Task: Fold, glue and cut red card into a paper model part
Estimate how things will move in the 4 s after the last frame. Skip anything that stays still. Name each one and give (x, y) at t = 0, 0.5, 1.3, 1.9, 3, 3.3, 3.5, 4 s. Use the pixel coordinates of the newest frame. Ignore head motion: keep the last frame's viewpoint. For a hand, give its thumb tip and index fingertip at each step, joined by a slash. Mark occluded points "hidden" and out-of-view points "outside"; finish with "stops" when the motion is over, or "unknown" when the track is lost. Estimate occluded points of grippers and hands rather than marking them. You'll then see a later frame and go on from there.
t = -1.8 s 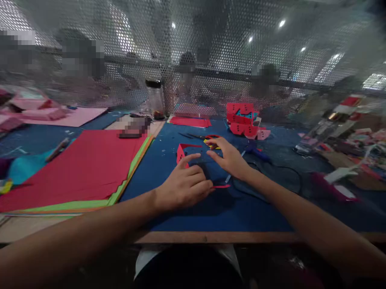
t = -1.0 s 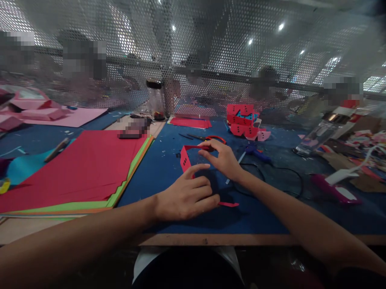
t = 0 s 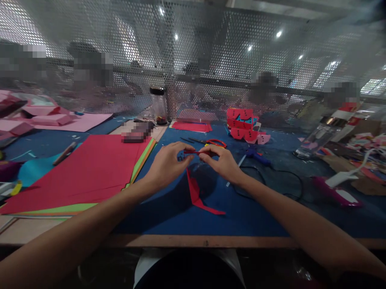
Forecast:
red paper glasses: (192, 185) (192, 188) (191, 193) stops
left hand: (193, 155)/(196, 151) (194, 157)/(195, 156) (195, 158)/(196, 160) stops

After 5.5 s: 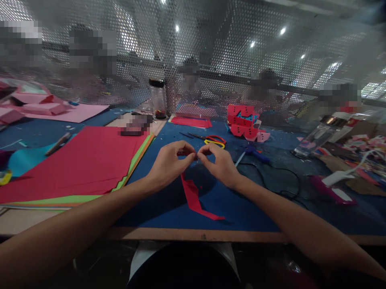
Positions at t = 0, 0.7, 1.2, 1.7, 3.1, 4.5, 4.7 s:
red paper glasses: (190, 189) (191, 189) (192, 189) (194, 189) (193, 187) (193, 157) (196, 155)
left hand: (195, 154)/(197, 154) (194, 152)/(195, 154) (193, 153)/(195, 153) (194, 154)/(196, 153) (193, 153)/(194, 154) (177, 141)/(179, 138) (179, 141)/(182, 140)
right hand: (198, 155)/(199, 155) (199, 152)/(199, 153) (200, 151)/(199, 153) (201, 150)/(202, 155) (202, 146)/(200, 150) (217, 148)/(212, 154) (220, 146)/(215, 151)

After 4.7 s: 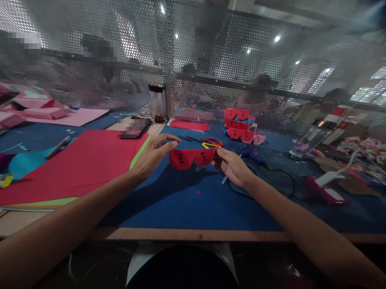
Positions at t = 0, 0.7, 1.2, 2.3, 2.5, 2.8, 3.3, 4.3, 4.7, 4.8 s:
red paper glasses: (193, 157) (197, 157) (197, 156) (194, 159) (191, 164) (189, 167) (188, 169) (187, 172) stops
left hand: (177, 143)/(180, 142) (183, 149)/(180, 151) (182, 148)/(179, 150) (181, 146)/(182, 145) (185, 147)/(187, 149) (188, 157)/(189, 158) (188, 162)/(187, 163) stops
right hand: (216, 148)/(212, 153) (218, 148)/(219, 148) (216, 149)/(215, 150) (213, 153)/(212, 156) (211, 156)/(209, 159) (208, 160)/(206, 161) (207, 161)/(205, 163) (205, 165)/(204, 166) stops

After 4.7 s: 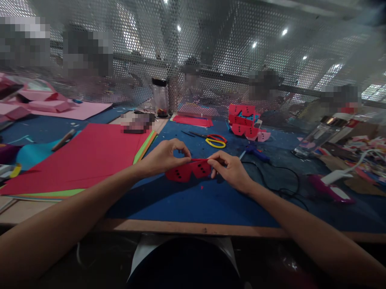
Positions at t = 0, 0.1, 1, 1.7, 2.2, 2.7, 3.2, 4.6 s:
red paper glasses: (191, 169) (191, 169) (192, 166) (191, 168) (190, 169) (190, 170) (191, 166) (197, 157)
left hand: (190, 158)/(189, 159) (190, 157)/(189, 159) (190, 157)/(190, 158) (192, 158)/(190, 159) (192, 157)/(190, 158) (192, 160)/(191, 161) (193, 156)/(192, 157) (180, 137)/(183, 139)
right hand: (209, 161)/(207, 164) (209, 161)/(208, 163) (211, 159)/(209, 161) (209, 160)/(209, 162) (208, 161)/(208, 163) (208, 162)/(207, 163) (210, 160)/(208, 161) (216, 151)/(216, 152)

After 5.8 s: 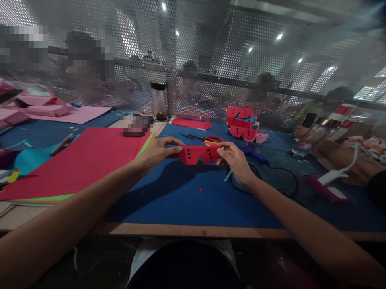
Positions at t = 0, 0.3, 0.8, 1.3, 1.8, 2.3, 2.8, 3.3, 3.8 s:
left hand: (185, 148)/(184, 147) (185, 148)/(184, 147) (183, 150)/(182, 148) (181, 150)/(183, 150) (181, 152)/(183, 151) (182, 151)/(183, 151) (178, 145)/(179, 146) stops
right hand: (217, 148)/(218, 147) (219, 148)/(217, 144) (214, 154)/(211, 149) (215, 156)/(211, 150) (215, 156)/(210, 152) (215, 157)/(210, 153) (217, 156)/(212, 149) (216, 156)/(210, 152) (214, 157)/(210, 154)

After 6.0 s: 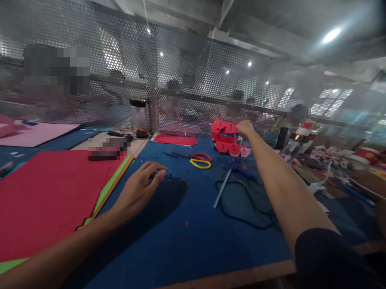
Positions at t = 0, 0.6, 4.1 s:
left hand: (166, 170)/(168, 172) (131, 184)/(133, 168) unknown
right hand: (233, 127)/(236, 124) (217, 124)/(216, 120) (231, 140)/(229, 135)

